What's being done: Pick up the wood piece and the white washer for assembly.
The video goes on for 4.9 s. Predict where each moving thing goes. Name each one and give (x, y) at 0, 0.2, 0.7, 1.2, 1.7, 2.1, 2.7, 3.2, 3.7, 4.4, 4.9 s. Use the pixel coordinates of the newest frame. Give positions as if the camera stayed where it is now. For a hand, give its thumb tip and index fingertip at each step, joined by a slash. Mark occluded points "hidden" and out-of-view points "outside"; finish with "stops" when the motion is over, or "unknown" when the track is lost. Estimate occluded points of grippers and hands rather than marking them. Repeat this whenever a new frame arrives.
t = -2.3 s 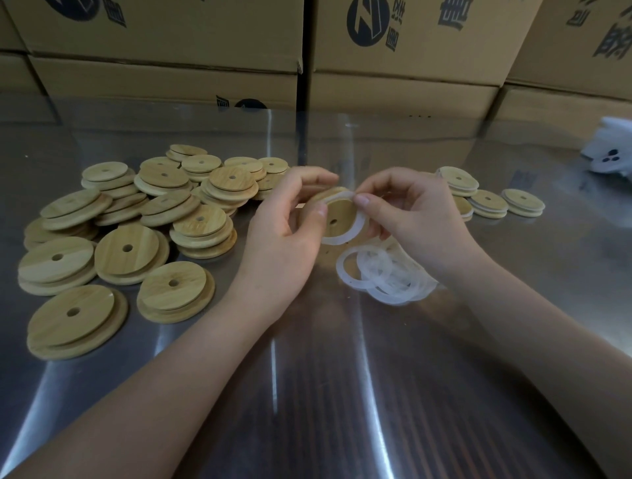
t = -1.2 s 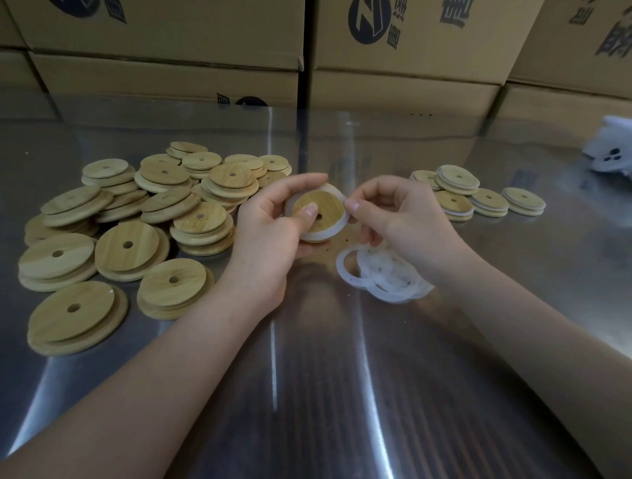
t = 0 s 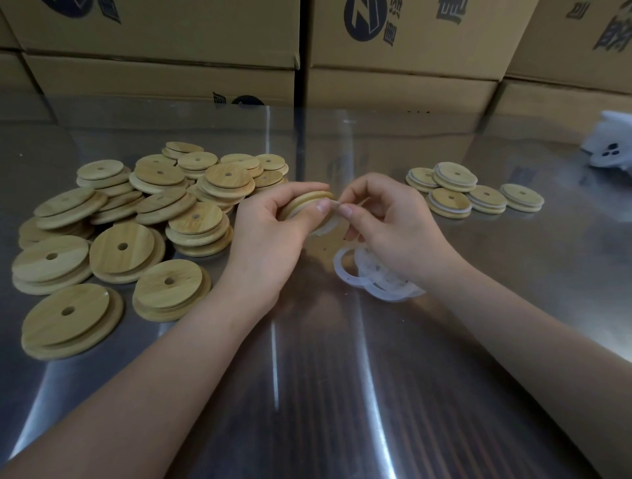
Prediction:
left hand: (326, 201)/(332, 182) (329, 204)/(335, 183) (330, 210)/(333, 187) (331, 208)/(331, 187) (337, 207)/(333, 191) (337, 213)/(338, 197) (339, 214)/(341, 191) (331, 207)/(333, 183) (328, 214)/(330, 188) (329, 220)/(331, 201) (330, 219)/(336, 195)

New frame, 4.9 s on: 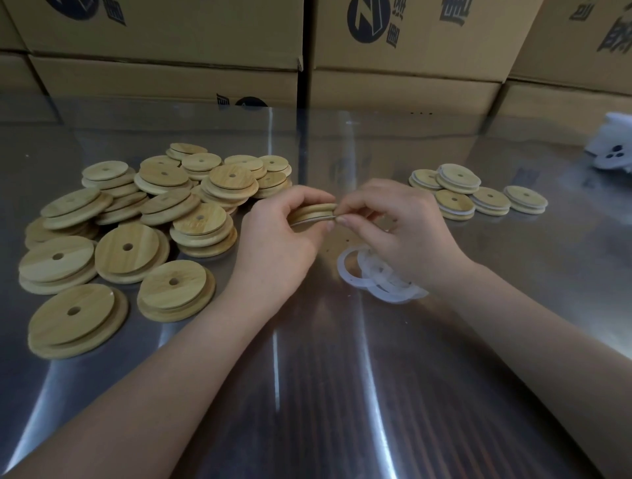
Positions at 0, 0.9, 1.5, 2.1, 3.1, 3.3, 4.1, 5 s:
round wooden lid with hole: (313, 213) (315, 214) (315, 216) (315, 220) (314, 222) (314, 222) (313, 225) (329, 202)
white silicone washer: (315, 218) (319, 217) (319, 219) (318, 221) (317, 224) (317, 224) (316, 227) (330, 204)
left hand: (334, 220)/(340, 197) (332, 207)/(334, 195) (333, 210)/(335, 199) (319, 198)/(321, 195) (316, 198)/(320, 194) (318, 199)/(321, 193) (319, 197)/(323, 200) (313, 182)/(333, 190)
right hand: (342, 216)/(340, 216) (345, 211)/(349, 212) (344, 211)/(347, 211) (344, 210)/(344, 212) (342, 212)/(344, 220) (343, 214)/(345, 219) (340, 217)/(343, 218) (357, 194)/(348, 198)

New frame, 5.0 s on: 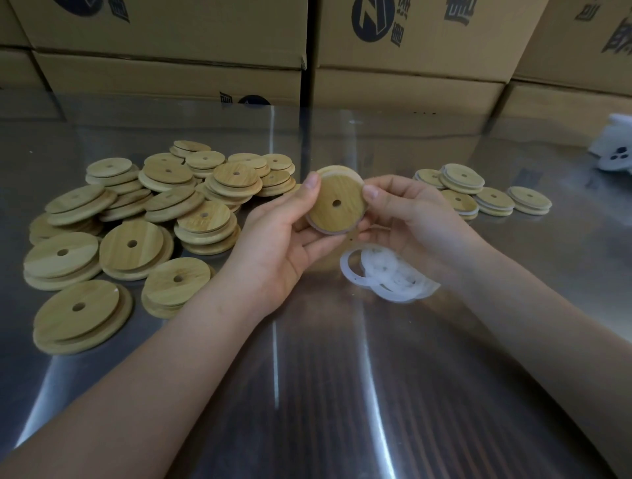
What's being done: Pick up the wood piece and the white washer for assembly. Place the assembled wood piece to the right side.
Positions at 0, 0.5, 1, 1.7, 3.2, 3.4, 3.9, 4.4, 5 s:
round wooden lid with hole: (336, 201) (342, 197) (340, 202) (379, 183) (472, 183) stops
white silicone washer: (336, 202) (342, 199) (340, 203) (379, 184) hidden hidden (475, 187) stops
round wooden lid with hole: (205, 221) (205, 221) (205, 221) (205, 221) hidden hidden hidden hidden (289, 206)
left hand: (319, 181)/(337, 188) (314, 176)/(347, 188) (325, 197)/(344, 199) (334, 193)/(351, 204) (275, 226)/(253, 199) (271, 225)/(253, 203) (247, 225)/(251, 193) (251, 224)/(245, 191) (315, 208)/(282, 189)
right hand: (362, 192)/(352, 196) (370, 185)/(366, 197) (330, 231)/(339, 171) (367, 196)/(385, 154) (461, 182)/(468, 170) (448, 185)/(441, 177) (383, 212)/(374, 214) (357, 248)/(359, 247) (357, 241)/(362, 239)

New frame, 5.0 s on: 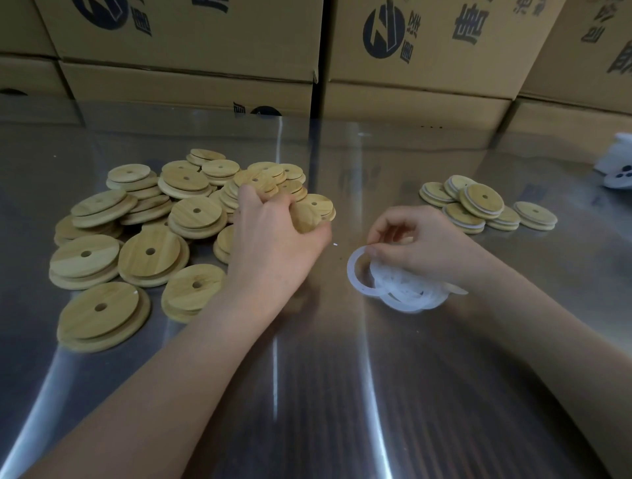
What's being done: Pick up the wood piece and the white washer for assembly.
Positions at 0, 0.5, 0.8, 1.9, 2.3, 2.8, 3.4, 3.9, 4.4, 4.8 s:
round wooden lid with hole: (304, 216) (323, 225) (328, 228) (359, 241) (360, 238) (358, 227) (356, 224) (352, 235) (342, 223) (337, 222)
white silicone washer: (369, 271) (362, 266) (357, 264) (358, 241) (359, 237) (358, 230) (358, 229) (353, 236) (343, 224) (339, 221)
left hand: (327, 218)/(295, 199) (321, 176)/(314, 203) (316, 176)/(337, 209) (359, 247)/(371, 217) (356, 238)/(365, 209) (351, 223)/(358, 205) (339, 221)/(334, 225) (358, 227)/(365, 197) (337, 220)/(350, 193) (328, 219)/(341, 191)
right hand: (367, 251)/(372, 250) (360, 244)/(365, 243) (358, 243)/(364, 240) (362, 218)/(366, 218) (371, 212)/(372, 214) (376, 208)/(378, 211) (374, 207)/(374, 210) (369, 213)/(368, 214) (364, 213)/(367, 216) (363, 216)/(365, 220)

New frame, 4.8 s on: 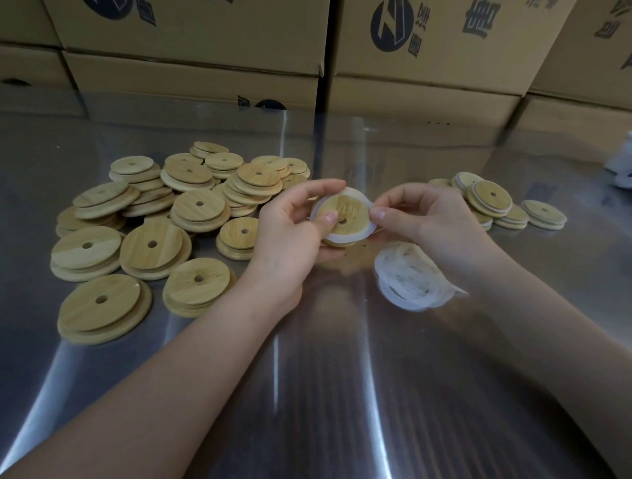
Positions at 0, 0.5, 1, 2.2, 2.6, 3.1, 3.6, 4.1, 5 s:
white silicone washer: (345, 216) (343, 231) (342, 221) (342, 226) (339, 219) (343, 218) (342, 221) (340, 214) (341, 223)
left hand: (333, 214)/(347, 185) (362, 223)/(363, 206) (355, 215)/(347, 195) (360, 231)/(362, 206) (358, 218)/(360, 198) (358, 219)/(366, 204) (362, 222)/(360, 207) (357, 212)/(355, 197) (363, 223)/(364, 200)

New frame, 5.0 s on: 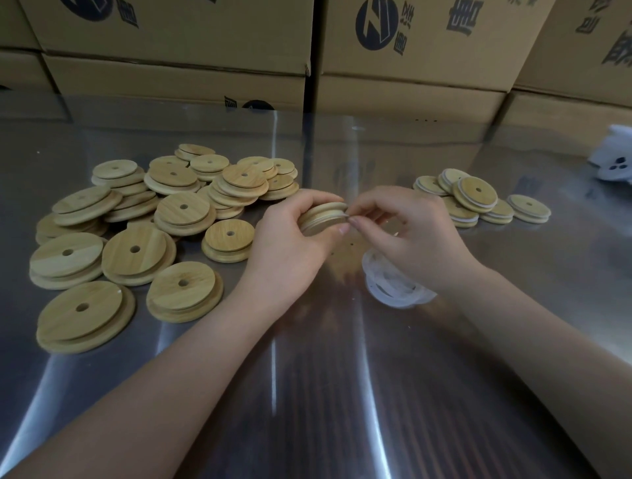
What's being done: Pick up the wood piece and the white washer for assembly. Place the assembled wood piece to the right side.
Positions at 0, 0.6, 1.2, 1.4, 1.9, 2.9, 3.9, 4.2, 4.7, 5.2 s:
round wooden lid with hole: (323, 217) (322, 214) (319, 212) (320, 216) (320, 218) (325, 222) (324, 230) (361, 190) hidden hidden
white silicone washer: (326, 222) (324, 219) (325, 218) (325, 220) (323, 221) (327, 224) (324, 232) (360, 192) hidden hidden
left hand: (348, 222)/(348, 199) (341, 223)/(350, 198) (335, 206)/(338, 195) (333, 207)/(338, 194) (327, 203)/(335, 198) (327, 200)/(337, 200) (319, 202)/(335, 207) (314, 207)/(331, 209) (329, 234)/(348, 240) (326, 232)/(345, 237)
right hand: (354, 216)/(350, 216) (352, 214)/(354, 214) (352, 213)/(353, 213) (354, 215)/(352, 215) (349, 214)/(354, 216) (351, 212)/(352, 218) (334, 223)/(337, 197) (372, 189)/(377, 155) (431, 189)/(437, 179) (441, 196)/(460, 190)

